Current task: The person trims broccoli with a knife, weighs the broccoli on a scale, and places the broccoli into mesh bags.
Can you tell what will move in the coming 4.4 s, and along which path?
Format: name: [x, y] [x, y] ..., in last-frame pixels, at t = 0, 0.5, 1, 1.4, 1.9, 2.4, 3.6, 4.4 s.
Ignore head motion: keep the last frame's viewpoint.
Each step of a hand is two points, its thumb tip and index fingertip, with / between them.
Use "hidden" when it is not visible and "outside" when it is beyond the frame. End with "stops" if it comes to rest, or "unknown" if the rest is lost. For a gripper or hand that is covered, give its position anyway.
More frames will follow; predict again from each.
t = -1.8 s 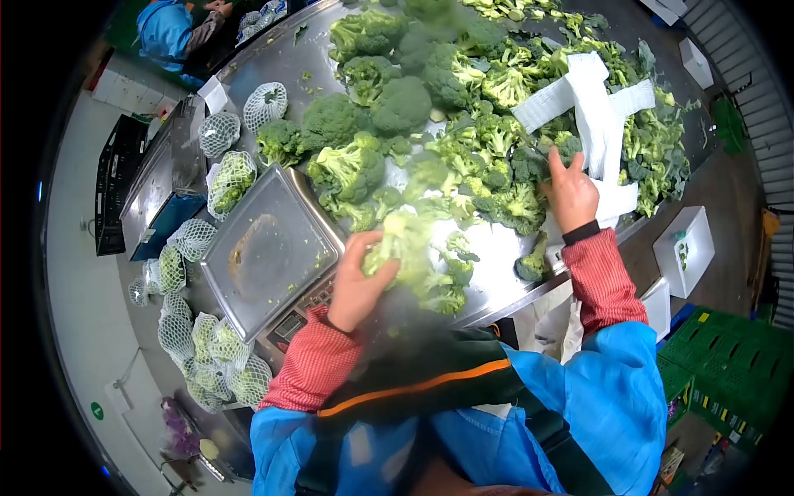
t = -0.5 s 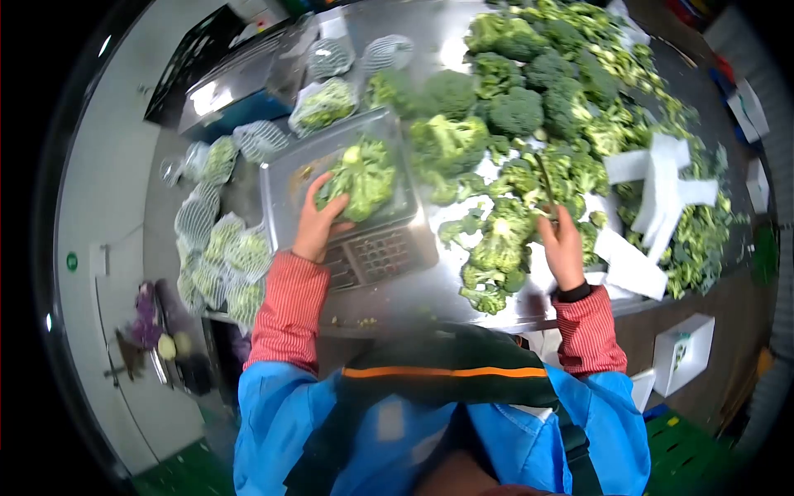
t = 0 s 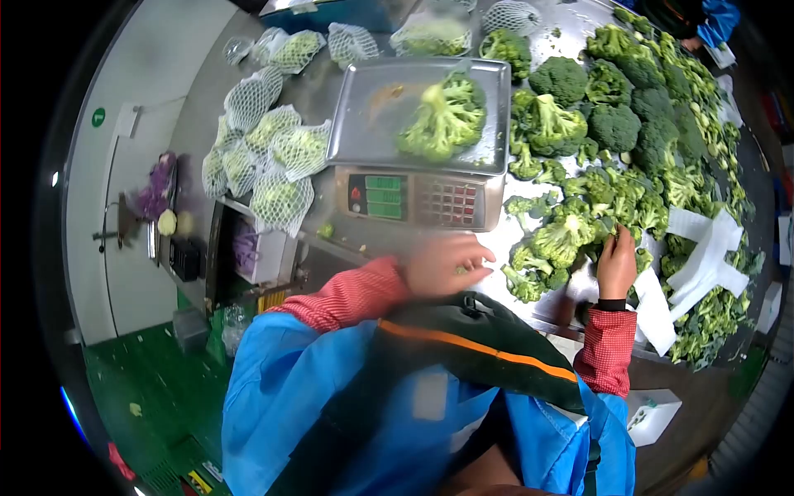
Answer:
knife with wooden handle: [617, 229] [614, 238] [622, 226] [622, 210] [670, 247] [665, 251] stops
small broccoli piece: [626, 270] [626, 270] [626, 270] [626, 270] [626, 270] [617, 278] [588, 240] [592, 248]
left hand: [479, 271]/[489, 261] [462, 228]/[461, 201] [424, 141]/[409, 120] [413, 132]/[392, 105] [510, 202]/[518, 194] [521, 236]/[530, 224] [531, 229]/[547, 201] [451, 135]/[421, 89]
right hand: [612, 236]/[619, 225] [607, 245]/[613, 238] [609, 240]/[619, 232] [625, 233]/[633, 222] [651, 259]/[664, 255] [637, 270]/[638, 271] [601, 244]/[609, 251] [605, 203]/[613, 202]

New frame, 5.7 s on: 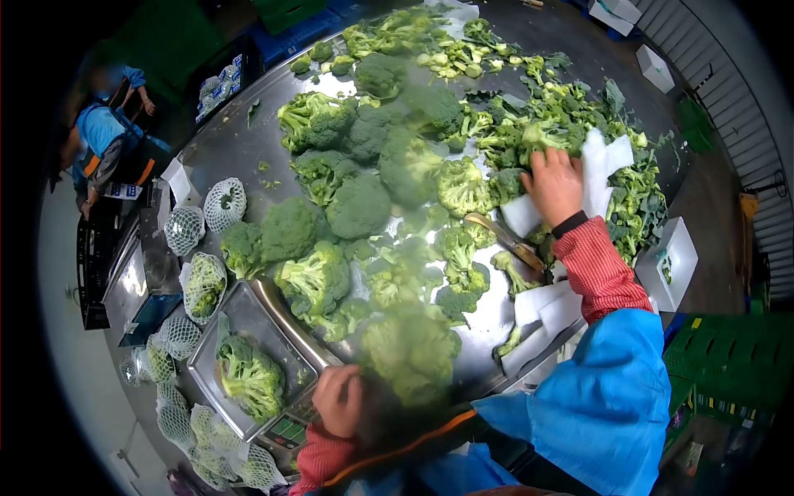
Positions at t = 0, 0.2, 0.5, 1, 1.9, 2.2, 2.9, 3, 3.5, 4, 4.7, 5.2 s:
broccoli head with leaf: [251, 376] [251, 376] [251, 376] [251, 376] [251, 376] [251, 376] [251, 376] [251, 376] [251, 376] [253, 374] [256, 371] [269, 351]
knife with wooden handle: [509, 242] [509, 242] [509, 242] [509, 242] [509, 242] [509, 242] [509, 242] [509, 242] [509, 242] [509, 242] [515, 240] [489, 263]
leafy broccoli piece: [550, 136] [560, 159] [543, 146] [532, 143] [537, 148] hidden hidden hidden hidden hidden hidden hidden
long-stemmed broccoli piece: [509, 186] [509, 186] [509, 186] [514, 191] [522, 199] [464, 275] [375, 363] [424, 306] [447, 270] [447, 270] hidden hidden
left hand: [355, 378]/[354, 369] [358, 380]/[357, 371] [359, 384]/[359, 373] [362, 383]/[363, 374] [389, 402]/[390, 393] [386, 397]/[382, 379] [370, 402]/[365, 377] [372, 401]/[369, 378] [313, 420]/[290, 406] [255, 386]/[227, 374] [231, 393]/[230, 377] [257, 357]/[239, 349]
right hand: [527, 175]/[539, 162] [549, 200]/[556, 187] [552, 181]/[562, 147] [503, 175]/[519, 150] [538, 230]/[550, 205] [492, 284]/[471, 246] [387, 370]/[378, 336] [436, 313]/[434, 278] [417, 317]/[421, 303] [441, 334]/[446, 325] [519, 250]/[528, 243] [505, 274]/[517, 262]

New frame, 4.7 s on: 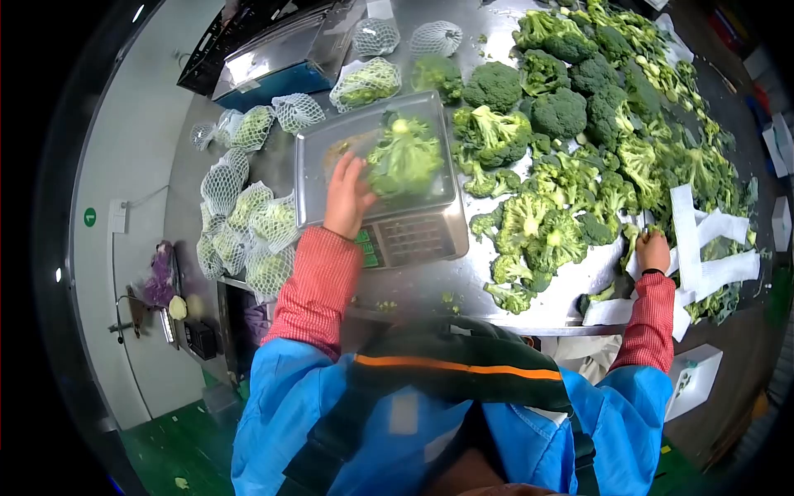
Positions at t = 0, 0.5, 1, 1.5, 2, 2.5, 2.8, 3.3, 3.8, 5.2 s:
broccoli head with leaf: [403, 157] [430, 150] [493, 160] [553, 170] [558, 182] [555, 174] [549, 184] [492, 178] [397, 173] [387, 170]
knife with wooden handle: [645, 226] [639, 214] [621, 210] [586, 208] [582, 205] [579, 201] [591, 206] [607, 212] hidden [488, 292]
small broccoli piece: [561, 241] [561, 241] [561, 241] [561, 241] [561, 241] [561, 241] [561, 241] [561, 241] [562, 240] [429, 166]
left hand: [359, 159]/[359, 152] [417, 146]/[392, 134] [494, 160]/[472, 133] [555, 205]/[541, 129] [557, 179]/[569, 111] [558, 197]/[567, 145] [552, 195]/[555, 155] [474, 162]/[460, 125] [385, 171]/[376, 145] [275, 204]/[283, 192]
right hand: [642, 237]/[649, 238] [643, 230]/[652, 231] [612, 226]/[605, 221] [621, 239]/[624, 238] [654, 236]/[656, 238] [612, 234]/[615, 237] [629, 233]/[628, 231] [615, 238]/[619, 234] [568, 241]/[580, 228] [479, 271]/[475, 262]

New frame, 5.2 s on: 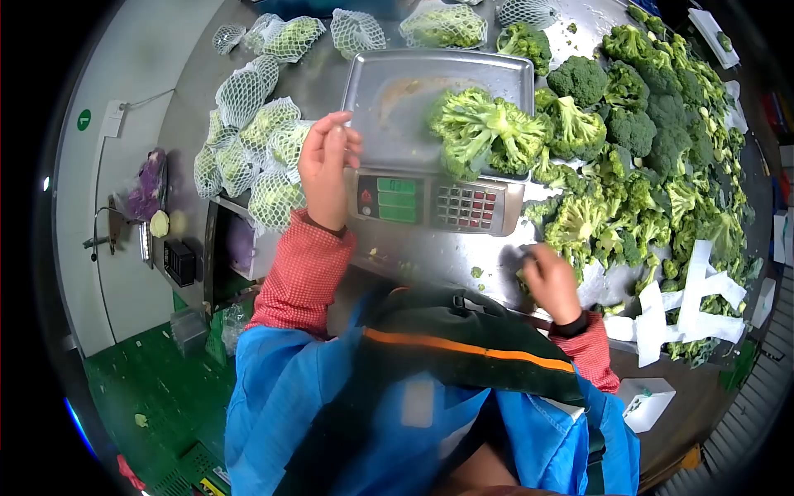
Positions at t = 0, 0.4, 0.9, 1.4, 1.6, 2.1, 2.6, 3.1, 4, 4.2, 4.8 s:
broccoli head with leaf: [469, 130] [469, 130] [469, 130] [469, 130] [469, 130] [469, 130] [469, 130] [465, 188] [447, 275] [454, 236] [480, 114]
knife with wooden handle: [521, 279] [475, 265] stops
small broccoli piece: [516, 140] [516, 140] [516, 140] [516, 140] [516, 140] [516, 140] [516, 140] [524, 205] hidden hidden hidden
white foam mesh sleeve: [650, 322] [650, 322] [657, 291] [533, 252] [501, 258] [518, 249] [482, 105] [478, 185] [459, 272] [466, 237] [488, 110]
left hand: [334, 129]/[346, 116] [478, 223]/[486, 210] [575, 270]/[587, 254] [613, 225]/[619, 234] [561, 208]/[576, 225] [490, 244]/[503, 242] [431, 85]/[434, 86] [429, 124]/[468, 135] [430, 251]/[461, 253] [408, 223]/[446, 223] [437, 92]/[466, 94]
right hand: [531, 261]/[529, 250] [545, 269]/[557, 255] [669, 285]/[676, 277] [619, 221]/[625, 216] [597, 229]/[606, 227] [570, 242]/[555, 219] [543, 91]/[549, 97] [557, 187]/[532, 181] [529, 283]/[512, 269] [505, 259]/[500, 236] [511, 165]/[527, 144]

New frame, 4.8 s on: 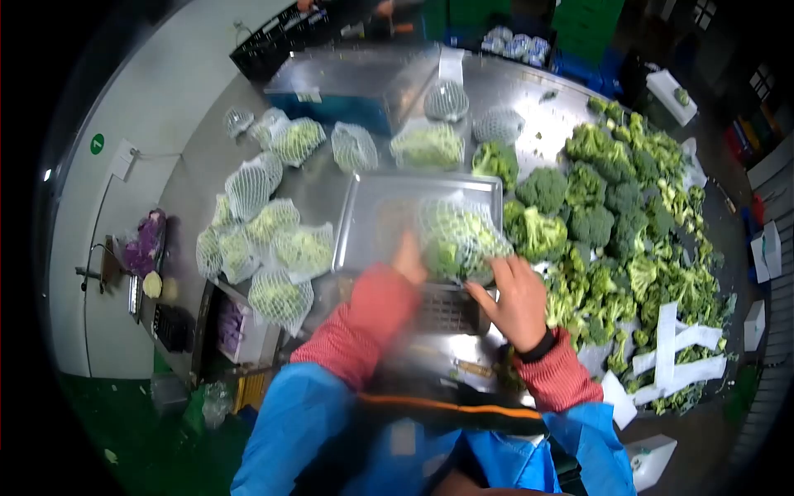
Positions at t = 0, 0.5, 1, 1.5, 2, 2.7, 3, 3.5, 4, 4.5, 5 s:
broccoli head with leaf: [457, 238] [451, 229] [431, 230] [425, 241] [422, 246] [309, 163] [310, 178] [321, 181] stops
white foam mesh sleeve: [463, 233] [458, 226] [431, 222] [428, 236] [424, 246] [309, 163] [310, 178] [319, 183] stops
large broccoli head: [537, 233] [537, 233] [537, 233] [537, 233] [537, 233] [537, 233] [537, 233] [536, 235] [465, 229] [442, 245] [442, 245]
white foam mesh sleeve: [666, 345] [666, 345] [666, 345] [666, 345] [666, 345] [666, 345] [666, 345] [666, 345] [666, 345] [668, 317] [662, 322]
left hand: [422, 216]/[446, 216] [411, 213]/[445, 212] [424, 259]/[415, 244] [390, 240]/[388, 216] [418, 256]/[383, 225] [293, 177]/[294, 176] [305, 194]/[303, 198] [370, 232]/[361, 212] [470, 333]/[480, 321] [506, 372]/[520, 360] [515, 378]/[525, 369]
right hand: [480, 281]/[492, 264] [464, 256]/[469, 256] [443, 257]/[466, 243] [458, 226]/[471, 231] [460, 249]/[476, 234] [425, 251]/[448, 209] [458, 288]/[472, 256] [552, 237]/[567, 233] [500, 238]/[506, 226] [663, 322]/[671, 320] [659, 325]/[667, 322]

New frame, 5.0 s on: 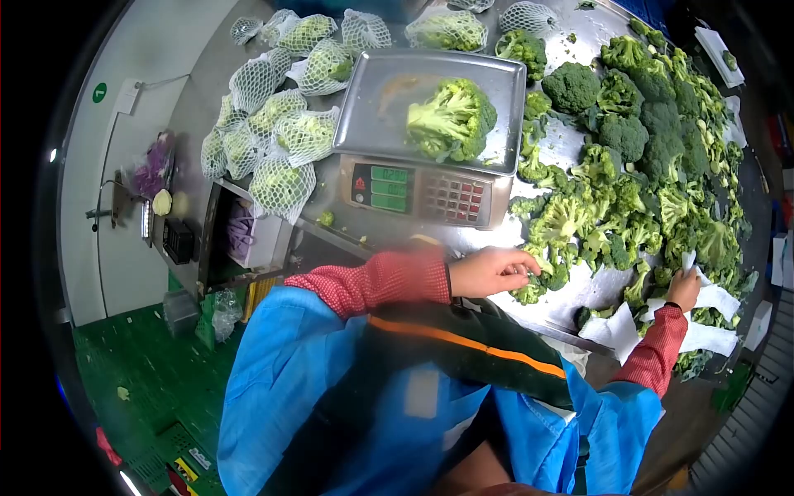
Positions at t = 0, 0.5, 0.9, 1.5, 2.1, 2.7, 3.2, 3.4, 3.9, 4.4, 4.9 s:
white foam mesh sleeve: [686, 267] [663, 245] [634, 271] [593, 282] [557, 237] [559, 240] [535, 249] [540, 257] [582, 243] [539, 177] [502, 126]
broccoli floret with stalk: [560, 221] [560, 221] [560, 221] [544, 232] [529, 210] [525, 231] [516, 256] [516, 263] [522, 213] [498, 155] [451, 115]
left hand: [523, 282]/[537, 274] [516, 252]/[527, 240] [522, 268]/[535, 252] [535, 226]/[544, 222] [515, 206]/[528, 197] [529, 220]/[535, 218] [522, 246]/[531, 242] [523, 252]/[535, 245] [516, 200]/[532, 196] [474, 200]/[491, 186] [455, 223]/[469, 202]
right hand: [682, 270]/[690, 270] [664, 244]/[677, 233] [632, 264]/[648, 259] [585, 263]/[588, 253] [531, 240]/[560, 207] [543, 253]/[554, 228] [534, 262]/[540, 249] [536, 267]/[540, 257] [564, 242]/[570, 227] [515, 187]/[526, 141] [490, 141]/[507, 102]

